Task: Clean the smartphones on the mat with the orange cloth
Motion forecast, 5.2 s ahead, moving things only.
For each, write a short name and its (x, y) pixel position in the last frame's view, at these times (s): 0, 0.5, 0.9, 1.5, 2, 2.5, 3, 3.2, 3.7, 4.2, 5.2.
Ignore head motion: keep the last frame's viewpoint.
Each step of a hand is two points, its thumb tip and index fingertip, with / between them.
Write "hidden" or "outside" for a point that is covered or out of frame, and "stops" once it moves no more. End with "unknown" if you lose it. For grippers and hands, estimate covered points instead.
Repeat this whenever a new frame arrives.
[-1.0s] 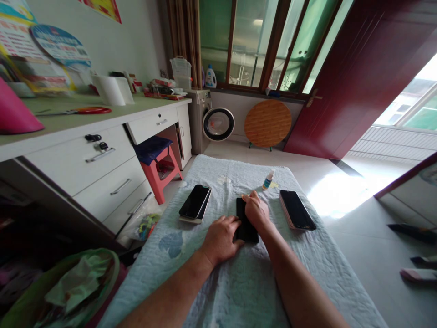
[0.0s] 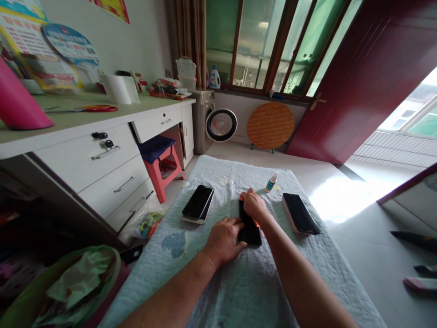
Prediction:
teal-backed smartphone: (249, 224) (250, 222) (249, 222) (250, 222) (250, 222) (250, 222) (250, 222) (249, 221) (249, 223) (248, 222) (249, 214)
orange cloth: (256, 222) (262, 226) (264, 230) (264, 235) (263, 229) (271, 242) (278, 253) (282, 257) (262, 237) (261, 240) (242, 226)
left hand: (247, 246)/(246, 226) (246, 245)/(246, 225) (247, 245)/(246, 225) (246, 246)/(246, 226) (246, 245)/(246, 225) (246, 245)/(246, 225) (245, 244)/(246, 224) (245, 244)/(246, 225) (245, 245)/(245, 225) (245, 245)/(247, 227) (243, 244)/(245, 208)
right hand: (244, 199)/(241, 201) (258, 202)/(254, 205) (260, 215)/(259, 218) (259, 215)/(255, 217) (260, 209)/(256, 212) (264, 225)/(261, 230) (267, 240)/(269, 246) (269, 246)/(270, 251) (258, 213)/(252, 213) (250, 214)/(242, 210) (243, 235)/(233, 234)

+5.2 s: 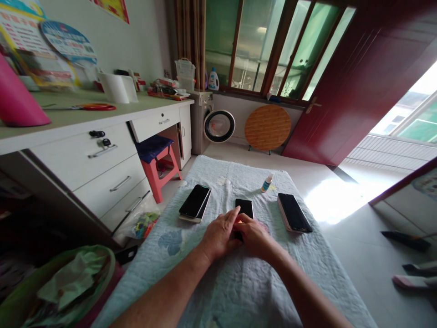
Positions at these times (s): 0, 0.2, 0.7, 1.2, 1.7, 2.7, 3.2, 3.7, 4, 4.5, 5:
orange cloth: (238, 225) (235, 232) (243, 219) (235, 234) (256, 237) (263, 243) (239, 229) (266, 253) (236, 235) (267, 255) (265, 250)
left hand: (239, 242)/(241, 207) (241, 242)/(242, 212) (238, 243)/(241, 214) (242, 240)/(241, 215) (237, 243)/(241, 212) (238, 243)/(242, 216) stops
right hand: (239, 234)/(229, 232) (239, 242)/(227, 244) (242, 227)/(232, 225) (239, 236)/(236, 243) (250, 218)/(245, 221) (256, 221)/(250, 223) (243, 231)/(238, 236) (257, 237)/(252, 241) (242, 236)/(237, 241) (261, 242)/(252, 245) (255, 223)/(250, 225)

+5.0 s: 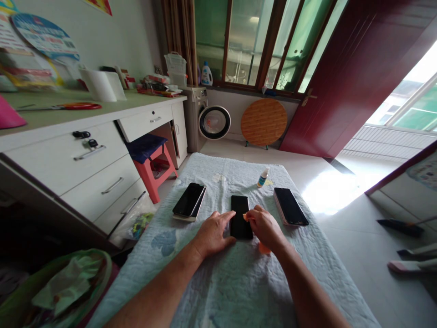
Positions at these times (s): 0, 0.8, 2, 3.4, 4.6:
teal-backed smartphone: (240, 218) (240, 215) (240, 216) (236, 213) (233, 208)
orange cloth: (262, 245) (261, 254) (263, 251) (261, 247) (255, 243)
left hand: (234, 240)/(236, 213) (236, 240)/(237, 212) (236, 240)/(237, 214) (243, 241)/(236, 212) (230, 218)/(229, 201)
right hand: (250, 218)/(246, 221) (245, 236)/(240, 240) (253, 231)/(240, 218) (250, 222)/(245, 210) (242, 216)/(245, 215)

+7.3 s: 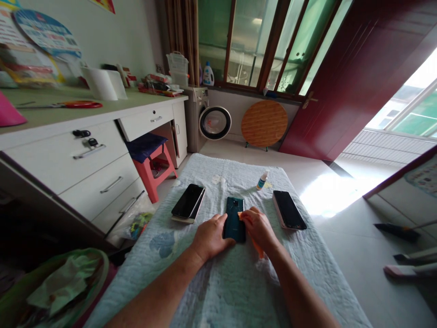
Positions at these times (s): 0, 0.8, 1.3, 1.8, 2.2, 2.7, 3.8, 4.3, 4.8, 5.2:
orange cloth: (257, 245) (262, 258) (248, 249) (235, 241) (237, 239) (238, 237) (245, 235) (235, 219) (259, 259) (237, 231)
left hand: (233, 242)/(230, 220) (233, 239)/(229, 217) (224, 234)/(233, 220) (221, 238)/(232, 220) (220, 237)/(233, 218) (217, 242)/(233, 220) (217, 242)/(233, 220) (218, 243)/(233, 219) (232, 240)/(232, 216) (232, 240)/(232, 217)
right hand: (245, 218)/(240, 221) (245, 236)/(240, 239) (228, 238)/(224, 241) (240, 241)/(238, 246) (227, 238)/(221, 237) (241, 236)/(242, 240) (248, 234)/(248, 237) (236, 222)/(233, 227) (240, 227)/(237, 233) (239, 229)/(236, 233)

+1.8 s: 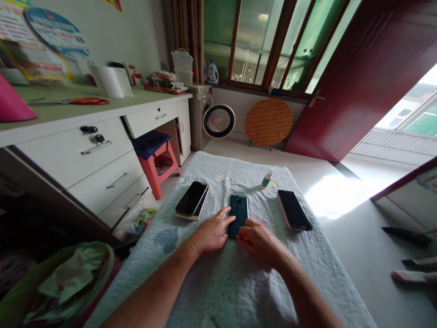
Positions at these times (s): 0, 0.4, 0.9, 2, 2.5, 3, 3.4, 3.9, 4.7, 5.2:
orange cloth: (239, 240) (240, 238) (242, 236) (249, 234) (239, 218) (263, 258) (241, 229) (263, 252) (242, 236) (249, 246)
left hand: (225, 237)/(236, 218) (223, 235)/(237, 217) (220, 240)/(237, 219) (220, 240)/(237, 218) (222, 241)/(237, 218) (236, 239)/(236, 214) (236, 238)/(236, 215) (235, 239)/(235, 216) (225, 238)/(236, 217) (225, 236)/(237, 217)
right hand: (243, 239)/(242, 245) (230, 237)/(225, 235) (245, 235)/(245, 238) (252, 233)/(252, 236) (240, 221)/(237, 226) (244, 226)/(240, 231) (243, 228)/(240, 231) (249, 228)/(245, 230) (246, 234)/(245, 240) (233, 236)/(227, 233)

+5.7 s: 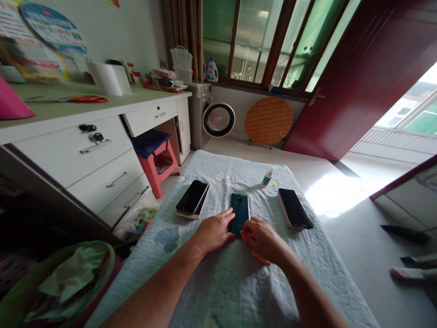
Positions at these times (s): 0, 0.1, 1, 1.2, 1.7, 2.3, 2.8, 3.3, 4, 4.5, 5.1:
orange cloth: (258, 254) (260, 253) (255, 239) (255, 243) (255, 245) (253, 227) (252, 235) (253, 245) (252, 219) (233, 206) (233, 197)
right hand: (246, 233)/(246, 238) (249, 233)/(246, 237) (251, 214)/(247, 216) (250, 220)/(249, 227) (249, 219)/(249, 221) (249, 203)/(248, 206) (251, 219)/(249, 224) (251, 228)/(251, 236) (249, 195)/(245, 200) (236, 203)/(231, 206) (235, 198)/(232, 202)

